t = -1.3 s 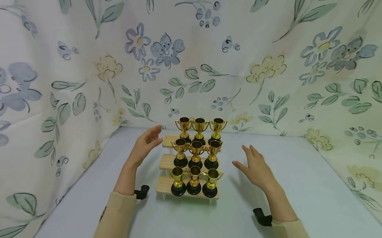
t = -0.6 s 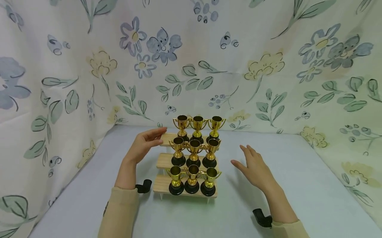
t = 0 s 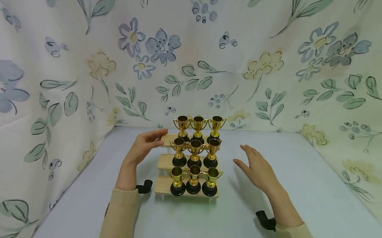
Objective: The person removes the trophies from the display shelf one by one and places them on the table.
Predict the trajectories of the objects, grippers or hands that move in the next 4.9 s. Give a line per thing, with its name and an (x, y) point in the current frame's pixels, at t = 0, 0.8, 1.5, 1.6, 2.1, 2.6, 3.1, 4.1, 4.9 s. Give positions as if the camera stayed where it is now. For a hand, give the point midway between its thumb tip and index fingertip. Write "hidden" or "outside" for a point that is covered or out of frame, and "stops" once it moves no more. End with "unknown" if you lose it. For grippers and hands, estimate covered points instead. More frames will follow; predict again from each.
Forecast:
small gold trophy with black base: (211, 182) (211, 182) (211, 182) (211, 182) (211, 183) (218, 180) (232, 172) (229, 145) (228, 143)
right hand: (238, 154) (216, 172) (210, 175) (210, 175) (210, 176) (218, 173) (234, 165) (230, 135) (229, 134)

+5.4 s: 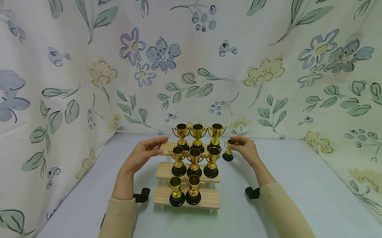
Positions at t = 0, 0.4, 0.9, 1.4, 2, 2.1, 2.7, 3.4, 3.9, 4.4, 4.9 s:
right hand: (230, 142) (229, 142) (235, 139) (245, 131) (238, 147) (235, 150) (213, 180) (205, 185) (202, 186) (202, 184) (206, 183)

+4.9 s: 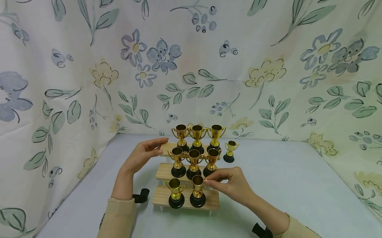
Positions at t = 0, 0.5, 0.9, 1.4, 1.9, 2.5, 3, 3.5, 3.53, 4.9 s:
small rose-gold trophy with black base: (198, 191) (206, 186) (211, 186) (219, 186) (230, 179) (237, 166) (242, 158) (243, 154) stops
right hand: (205, 184) (215, 179) (221, 178) (229, 177) (239, 170) (247, 158) (252, 151) (254, 146) stops

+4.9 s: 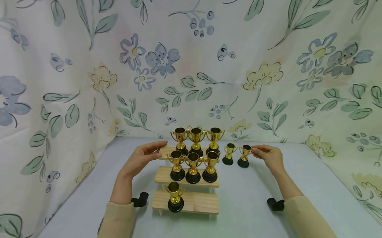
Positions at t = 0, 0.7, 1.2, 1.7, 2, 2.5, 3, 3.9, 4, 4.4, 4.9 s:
right hand: (254, 148) (253, 148) (254, 148) (257, 145) (259, 143) (260, 141) (252, 142) (234, 159) (232, 162) (214, 176) (199, 186)

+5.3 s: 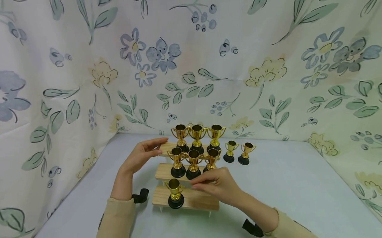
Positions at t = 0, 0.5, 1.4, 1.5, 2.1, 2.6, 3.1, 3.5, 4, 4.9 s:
small gold trophy with black base: (175, 194) (175, 194) (175, 193) (175, 193) (179, 195) (188, 196) (198, 193) (211, 190) (223, 184) (246, 166)
right hand: (192, 187) (185, 188) (181, 189) (181, 190) (184, 188) (195, 187) (207, 184) (221, 180) (233, 175) (257, 158)

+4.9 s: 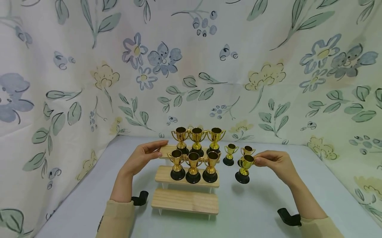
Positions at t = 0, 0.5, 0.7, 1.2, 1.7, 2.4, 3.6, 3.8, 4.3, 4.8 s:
small gold trophy with black base: (245, 169) (255, 162) (259, 160) (261, 160) stops
right hand: (256, 161) (266, 155) (270, 153) (271, 152) (271, 152) (271, 153) (273, 153) (276, 151) (290, 141) (274, 137)

